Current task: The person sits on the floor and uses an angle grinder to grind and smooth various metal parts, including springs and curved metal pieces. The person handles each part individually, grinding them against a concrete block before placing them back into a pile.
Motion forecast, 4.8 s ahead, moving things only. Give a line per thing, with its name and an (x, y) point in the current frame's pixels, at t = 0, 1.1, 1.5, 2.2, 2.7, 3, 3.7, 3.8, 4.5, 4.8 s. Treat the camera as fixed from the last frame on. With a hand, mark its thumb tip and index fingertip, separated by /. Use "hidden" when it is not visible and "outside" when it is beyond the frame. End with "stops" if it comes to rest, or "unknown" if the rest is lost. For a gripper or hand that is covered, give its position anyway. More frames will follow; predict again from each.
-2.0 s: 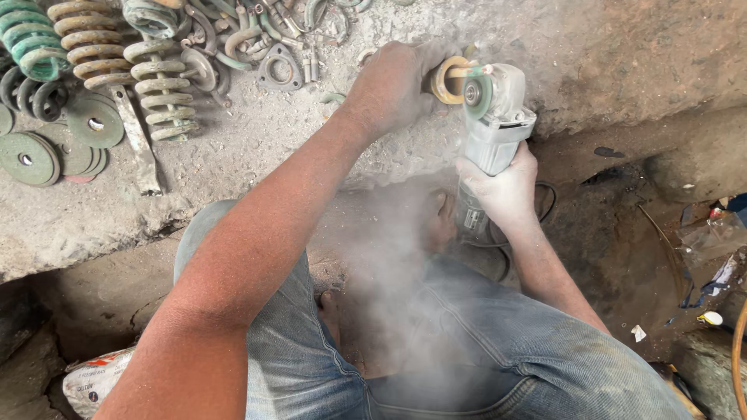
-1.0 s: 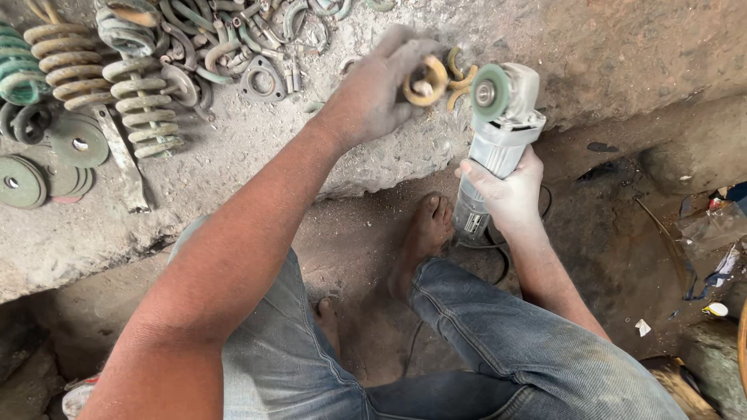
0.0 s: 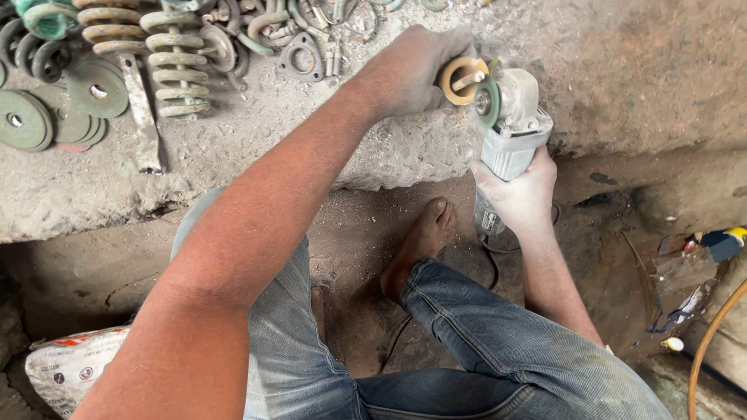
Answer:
grey angle grinder: (508, 149) (504, 174) (515, 170) (490, 162) (487, 161) (485, 160) (506, 170) (503, 170) (492, 155) (492, 155)
yellow coil spring: (463, 81) (461, 81) (458, 85) (453, 92) (453, 90) (451, 88) (452, 81) (451, 82) (452, 89) (453, 90)
left hand: (461, 101)/(467, 66) (467, 110)/(483, 55) (448, 110)/(471, 53) (439, 119)/(455, 75) (440, 114)/(457, 75) (433, 117)/(456, 68) (455, 119)/(463, 57) (446, 114)/(466, 56) (449, 116)/(459, 81) (449, 118)/(460, 81)
right hand: (475, 164)/(504, 141) (476, 181)/(492, 165) (486, 175)/(505, 157) (462, 176)/(486, 154) (457, 169)/(483, 145) (456, 172)/(486, 145) (480, 175)/(494, 161) (477, 175)/(492, 160) (462, 168)/(487, 146) (460, 168)/(487, 145)

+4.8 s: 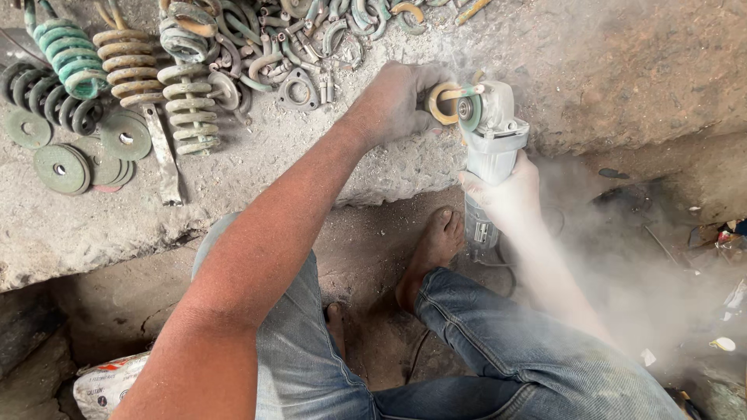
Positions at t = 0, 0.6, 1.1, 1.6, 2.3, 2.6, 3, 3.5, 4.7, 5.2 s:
grey angle grinder: (491, 161) (491, 165) (522, 172) (492, 169) (495, 153) (497, 153) (494, 153) (494, 152) (494, 173) (498, 168)
yellow coil spring: (445, 103) (446, 103) (433, 95) (434, 94) (445, 89) (450, 89) (449, 87) (452, 86) (452, 106) (460, 102)
left hand: (444, 130)/(450, 94) (447, 128)/(455, 92) (443, 131)/(448, 61) (444, 122)/(439, 72) (443, 105)/(433, 86) (445, 103)/(432, 85) (445, 102)/(435, 79) (452, 105)/(437, 82) (448, 123)/(440, 92) (453, 113)/(450, 88)
right hand: (461, 176)/(486, 152) (462, 179)/(487, 157) (497, 179)/(510, 162) (466, 182)/(485, 159) (465, 171)/(488, 146) (466, 169)/(489, 145) (466, 169)/(491, 145) (464, 168)/(491, 142) (470, 187)/(485, 170) (470, 184)/(487, 164)

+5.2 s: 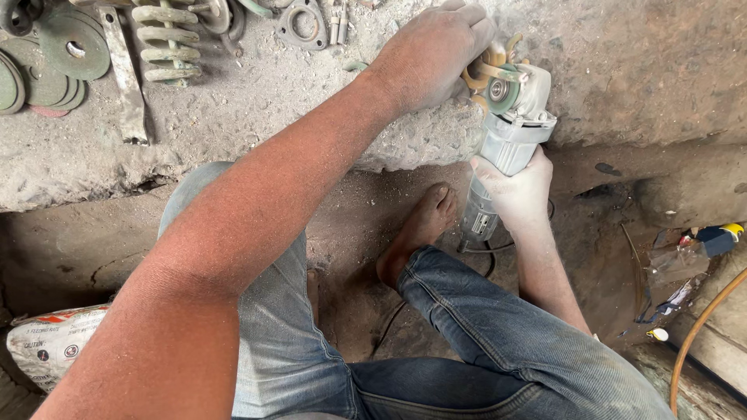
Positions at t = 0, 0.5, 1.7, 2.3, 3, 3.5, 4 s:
grey angle grinder: (507, 147) (509, 145) (535, 157) (507, 161) (506, 142) stops
yellow coil spring: (482, 68) (486, 67) (483, 47) (459, 65) (474, 71) stops
left hand: (471, 79)/(475, 49) (473, 75)/(477, 48) (478, 73)/(475, 42) (456, 101)/(454, 46) (465, 81)/(458, 60) (465, 74)/(460, 54) (477, 76)/(463, 55)
right hand: (475, 160)/(496, 141) (475, 159)/(494, 141) (510, 163)/(518, 148) (483, 170)/(496, 155) (476, 157)/(492, 139) (473, 155)/(495, 134) (472, 155)/(499, 132)

